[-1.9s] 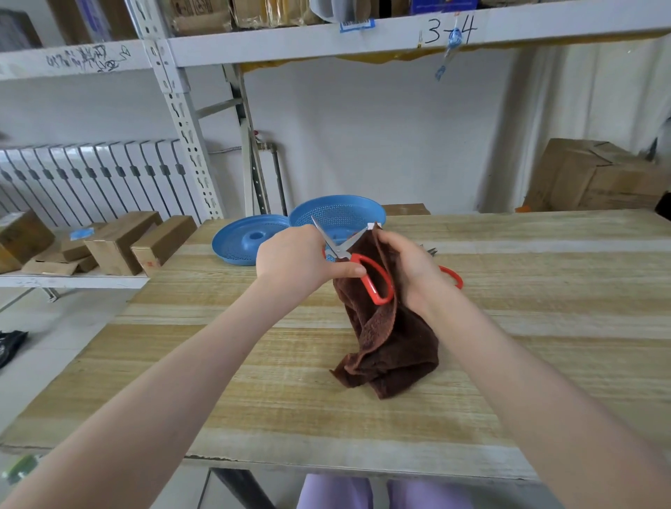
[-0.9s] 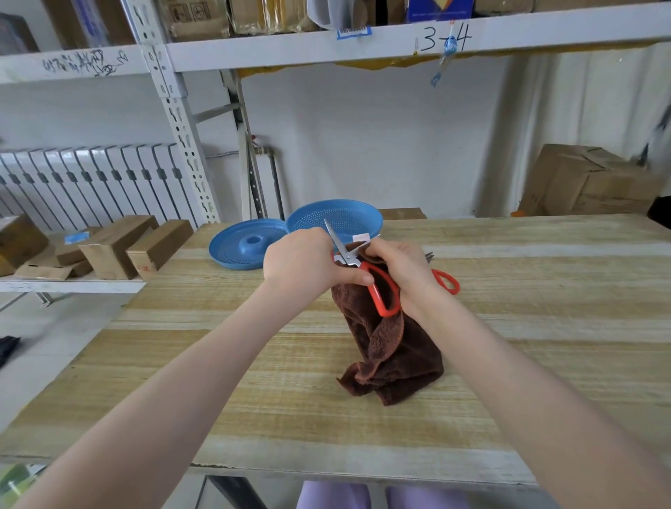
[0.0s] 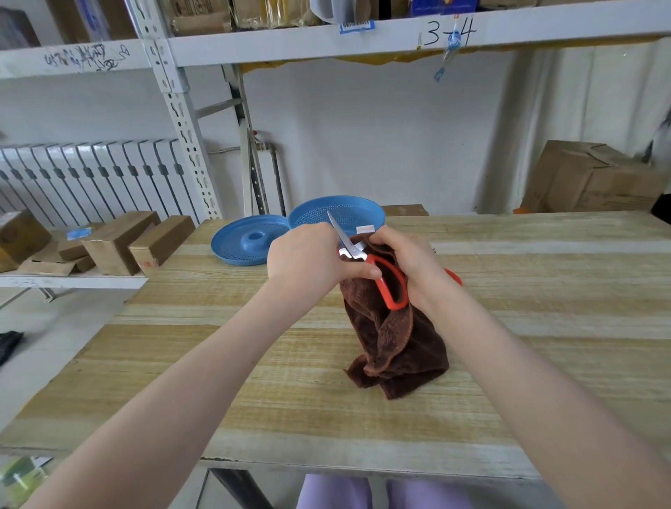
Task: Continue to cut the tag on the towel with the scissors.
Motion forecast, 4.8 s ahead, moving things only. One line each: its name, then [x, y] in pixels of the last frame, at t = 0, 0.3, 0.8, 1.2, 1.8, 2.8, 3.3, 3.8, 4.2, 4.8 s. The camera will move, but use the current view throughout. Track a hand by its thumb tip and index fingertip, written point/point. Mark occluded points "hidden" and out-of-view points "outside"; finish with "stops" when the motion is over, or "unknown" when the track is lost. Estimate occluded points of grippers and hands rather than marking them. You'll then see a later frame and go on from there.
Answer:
brown towel: [393, 334] [394, 336] [393, 334] [393, 333] [395, 334] [394, 333] [394, 334] [391, 337] [393, 338] [403, 343]
red-handled scissors: [364, 258] [364, 259] [366, 259] [365, 258] [366, 258] [364, 254] [363, 254] [358, 263] [361, 266] [380, 273]
left hand: [383, 270]/[331, 263] [384, 272]/[331, 264] [385, 274]/[333, 266] [385, 272]/[332, 263] [385, 271]/[334, 261] [385, 268]/[327, 261] [384, 268]/[329, 260] [379, 276]/[329, 265] [380, 280]/[327, 270] [398, 285]/[352, 278]
right hand: [367, 242]/[360, 245] [369, 247]/[360, 252] [370, 243]/[363, 245] [371, 240]/[361, 243] [371, 239]/[364, 244] [377, 241]/[369, 244] [368, 238]/[364, 246] [360, 250]/[355, 259] [365, 245]/[355, 253] [378, 252]/[379, 264]

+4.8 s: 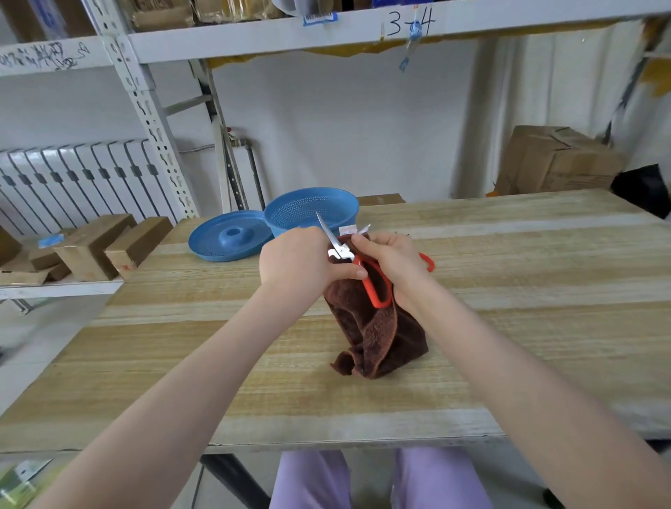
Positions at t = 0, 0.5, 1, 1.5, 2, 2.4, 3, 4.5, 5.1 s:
brown towel: [375, 323] [370, 324] [368, 323] [369, 320] [366, 318] [370, 308] [364, 310] [362, 319] [362, 320]
red-handled scissors: [350, 258] [349, 260] [346, 259] [343, 255] [334, 255] [329, 253] [327, 246] [325, 254] [329, 259]
left hand: [368, 269]/[324, 265] [366, 271]/[326, 265] [363, 272]/[320, 264] [359, 266]/[313, 259] [352, 267]/[302, 260] [347, 266]/[296, 259] [347, 260]/[293, 254] [345, 262]/[300, 257] [349, 268]/[302, 263]
right hand: [348, 239]/[348, 250] [348, 241]/[346, 248] [346, 243]/[342, 247] [345, 236]/[340, 239] [341, 236]/[336, 244] [359, 220]/[343, 230] [360, 230]/[336, 236] [337, 237]/[336, 250] [339, 233]/[335, 247]

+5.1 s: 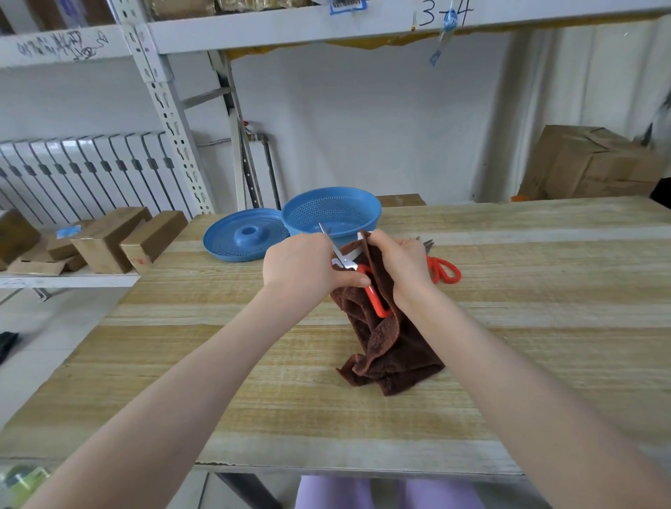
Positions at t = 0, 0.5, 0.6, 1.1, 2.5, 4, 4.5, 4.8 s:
red-handled scissors: [352, 267] [350, 265] [347, 263] [353, 266] [338, 275] [322, 290] [334, 287] [335, 284]
left hand: [373, 278]/[323, 270] [369, 275]/[323, 266] [368, 273]/[320, 266] [373, 277]/[324, 273] [354, 292]/[299, 278] [335, 311]/[281, 282] [345, 306]/[293, 282] [347, 301]/[295, 281]
right hand: [363, 239]/[358, 253] [357, 246]/[348, 255] [354, 247]/[351, 260] [361, 243]/[354, 250] [353, 229]/[344, 243] [354, 233]/[346, 248] [330, 263]/[345, 278] [340, 255]/[355, 272]

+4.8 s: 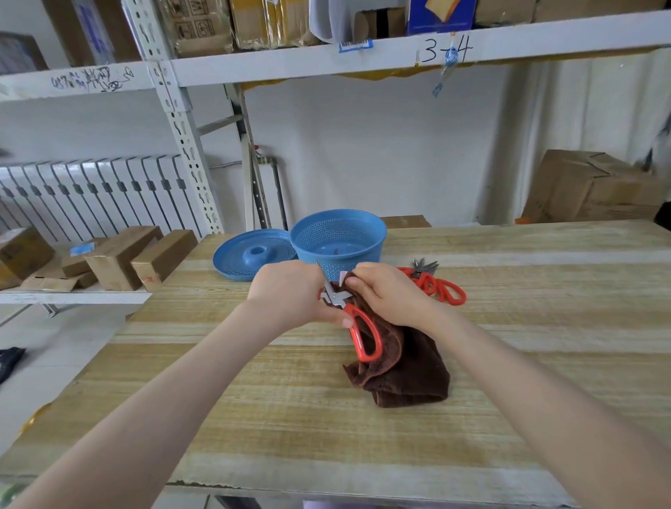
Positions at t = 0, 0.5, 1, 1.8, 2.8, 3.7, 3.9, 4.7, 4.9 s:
brown towel: [401, 357] [395, 342] [389, 331] [387, 341] [386, 349] [393, 352] [392, 353] [388, 346] [388, 346]
red-handled scissors: [343, 305] [329, 308] [319, 277] [319, 273] [320, 267] [331, 287] [330, 289] [330, 286] [322, 262]
left hand: [354, 323]/[303, 302] [338, 325]/[290, 303] [335, 268]/[314, 299] [337, 268]/[333, 304] [334, 257]/[334, 278] [341, 291]/[323, 308] [338, 296]/[323, 309] [320, 296]/[291, 298] [314, 267]/[278, 267]
right hand: [348, 277]/[362, 294] [383, 252]/[389, 276] [398, 262]/[381, 257] [355, 258]/[341, 270] [345, 275]/[348, 285] [348, 277]/[358, 293] [347, 282]/[352, 297] [329, 262]/[322, 254] [332, 243]/[343, 249]

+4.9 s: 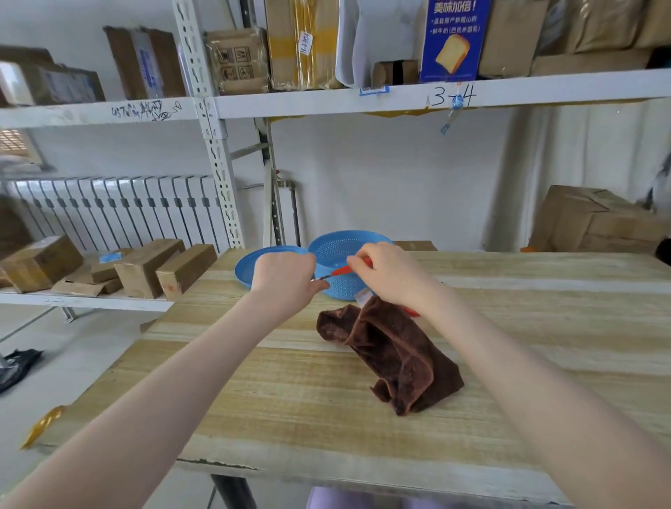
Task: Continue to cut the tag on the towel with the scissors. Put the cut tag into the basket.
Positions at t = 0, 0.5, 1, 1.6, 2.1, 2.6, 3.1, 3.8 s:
red-handled scissors: [338, 272] [356, 236] [360, 223] [357, 243] [347, 268] hidden hidden hidden
red-handled scissors: hidden hidden hidden hidden hidden [431, 300] [431, 300] [382, 258]
left hand: [331, 277]/[299, 274] [337, 249]/[340, 255] [344, 235]/[349, 240] [335, 247]/[335, 246] [340, 267]/[331, 269] [387, 264]/[381, 266] [399, 285]/[393, 293] [376, 261]/[373, 263]
right hand: [347, 255]/[356, 263] [376, 224]/[385, 215] [359, 236]/[382, 230] [349, 248]/[372, 246] [363, 243]/[366, 248] [434, 291]/[434, 299] [439, 303]/[436, 303] [409, 277]/[404, 270]

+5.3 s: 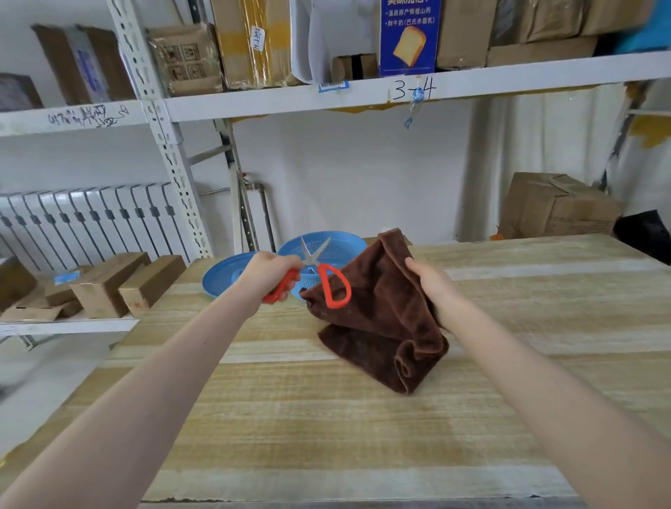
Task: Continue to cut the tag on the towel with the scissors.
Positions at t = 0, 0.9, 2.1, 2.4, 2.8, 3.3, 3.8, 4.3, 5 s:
brown towel: [383, 315] [355, 336] [355, 337] [353, 332] [358, 325] [360, 327] [360, 331] stops
red-handled scissors: [311, 270] [338, 294] [357, 280] [353, 272] [340, 282] [344, 283] [347, 288] stops
left hand: [301, 265]/[298, 277] [349, 250]/[357, 282] [356, 272]/[343, 290] [353, 256]/[338, 285] [328, 239]/[343, 273] [339, 263]/[350, 274] [339, 273]/[348, 281] [332, 279]/[342, 289] [328, 275]/[336, 284]
right hand: [402, 262]/[391, 274] [346, 279]/[341, 290] [360, 284]/[357, 301] [349, 276]/[344, 282] [347, 264]/[350, 275] [349, 259]/[358, 271] [354, 265]/[355, 278] [360, 272]/[370, 297] [360, 280]/[354, 291]

